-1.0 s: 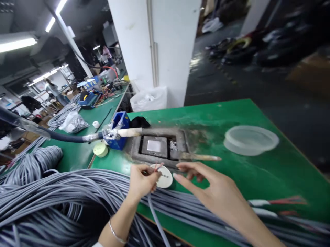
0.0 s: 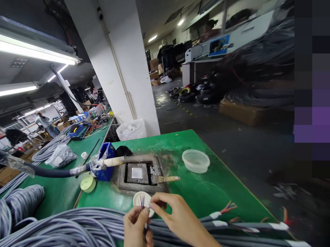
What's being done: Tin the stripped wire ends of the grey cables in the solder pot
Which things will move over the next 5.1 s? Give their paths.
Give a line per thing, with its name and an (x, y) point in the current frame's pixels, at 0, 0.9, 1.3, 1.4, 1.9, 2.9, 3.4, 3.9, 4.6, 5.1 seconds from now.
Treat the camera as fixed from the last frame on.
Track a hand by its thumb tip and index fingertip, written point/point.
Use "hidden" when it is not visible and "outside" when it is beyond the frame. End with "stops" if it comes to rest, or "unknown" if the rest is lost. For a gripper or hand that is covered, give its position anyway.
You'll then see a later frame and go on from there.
grey cable with stripped wire ends: (144, 216) (129, 221) (131, 223) (131, 223) (135, 196) (128, 212) (134, 200) (139, 198) (145, 238) (152, 244)
left hand: (147, 203)/(148, 215) (143, 195)/(138, 200) (143, 198)/(140, 200) (142, 196)/(139, 199) (139, 170)/(137, 170) (143, 191)/(141, 191) (140, 174)/(139, 174) (143, 172)/(143, 172) (153, 195)/(149, 202) (152, 198)/(154, 211)
right hand: (150, 200)/(151, 211) (158, 189)/(157, 194) (160, 190)/(159, 196) (161, 189)/(159, 195) (168, 183)/(167, 190) (170, 184)/(171, 190) (171, 183)/(172, 190) (172, 182)/(172, 189) (157, 193)/(155, 194) (153, 197)/(152, 196)

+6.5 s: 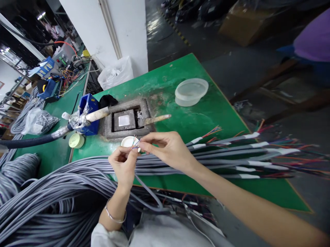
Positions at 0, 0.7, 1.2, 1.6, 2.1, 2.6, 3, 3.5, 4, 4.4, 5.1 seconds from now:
grey cable with stripped wire ends: (139, 180) (136, 180) (134, 181) (129, 184) (128, 183) (132, 183) (133, 183) (133, 184) (138, 185) (134, 183) (121, 175)
left hand: (136, 146)/(134, 154) (129, 145)/(126, 155) (125, 144)/(123, 156) (126, 147)/(123, 159) (127, 149)/(125, 160) (130, 149)/(131, 159) (128, 148)/(125, 161) (129, 149)/(127, 161) (131, 149)/(130, 160) (126, 148)/(125, 159) (127, 147)/(124, 153)
right hand: (137, 144)/(136, 148) (142, 139)/(141, 143) (141, 144)/(141, 150) (141, 146)/(135, 148) (148, 133)/(150, 138) (137, 144)/(137, 149) (136, 145)/(138, 152) (134, 148)/(133, 151) (137, 146)/(137, 153) (138, 144)/(137, 147) (143, 136)/(143, 139)

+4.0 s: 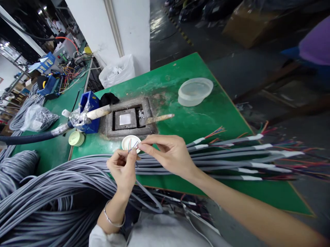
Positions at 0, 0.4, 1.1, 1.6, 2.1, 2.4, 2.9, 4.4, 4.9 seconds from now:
grey cable with stripped wire ends: (140, 185) (136, 182) (122, 173) (119, 166) (122, 141) (124, 140) (122, 145) (137, 180) (140, 179)
left hand: (133, 148)/(132, 159) (128, 147)/(126, 158) (128, 146)/(124, 151) (125, 137)/(123, 143) (124, 120)/(125, 121) (126, 119)/(127, 120) (131, 119)/(128, 123) (146, 144)/(146, 148) (141, 143)/(141, 146)
right hand: (139, 145)/(139, 151) (140, 142)/(139, 146) (146, 134)/(145, 137) (150, 129)/(149, 133) (158, 121)/(157, 126) (161, 120)/(159, 125) (162, 117)/(162, 123) (141, 137)/(137, 139) (147, 133)/(143, 140)

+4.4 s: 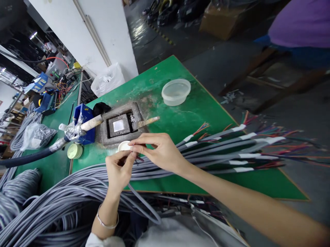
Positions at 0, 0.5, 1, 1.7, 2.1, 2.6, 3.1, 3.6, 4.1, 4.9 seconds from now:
grey cable with stripped wire ends: (132, 189) (133, 188) (135, 186) (132, 186) (130, 185) (125, 185) (125, 191) (122, 196) (123, 198) (134, 192)
left hand: (136, 151)/(139, 155) (131, 152)/(132, 154) (131, 151)/(131, 154) (126, 152)/(130, 156) (123, 151)/(126, 158) (122, 151)/(122, 161) (129, 159)/(126, 167) (127, 160)/(123, 168) (125, 162)/(122, 171) (125, 158)/(125, 168)
right hand: (130, 146)/(127, 148) (134, 142)/(132, 148) (131, 148)/(130, 151) (132, 142)/(131, 148) (136, 138)/(136, 144) (132, 149)/(133, 155) (135, 145)/(133, 153) (137, 154)/(126, 159) (141, 145)/(132, 151) (127, 156)/(128, 160)

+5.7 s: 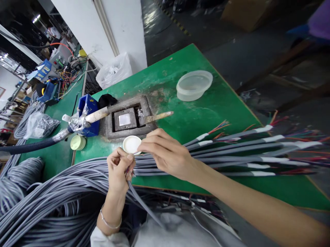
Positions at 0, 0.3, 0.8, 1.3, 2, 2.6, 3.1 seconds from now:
grey cable with stripped wire ends: (131, 188) (124, 181) (125, 176) (119, 148) (126, 142) (124, 167) (139, 207)
left hand: (130, 152)/(127, 164) (131, 151)/(125, 157) (129, 149)/(127, 151) (122, 127)/(121, 129) (125, 120)/(127, 120) (129, 131)/(124, 139) (148, 166)/(147, 165)
right hand: (148, 146)/(138, 151) (152, 134)/(145, 139) (151, 135)/(144, 140) (164, 124)/(155, 129) (170, 116)/(161, 121) stops

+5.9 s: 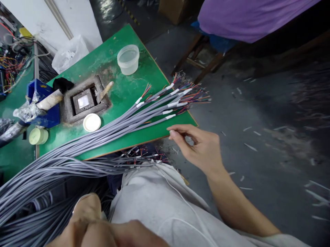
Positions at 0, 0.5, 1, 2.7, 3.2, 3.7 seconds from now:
grey cable with stripped wire ends: hidden hidden hidden (42, 178) (90, 142) (85, 140)
right hand: (173, 132)/(168, 133) (163, 117)/(154, 119) (140, 92)/(141, 98) (101, 146)/(103, 147) (84, 140)/(94, 142) (84, 136)/(89, 138)

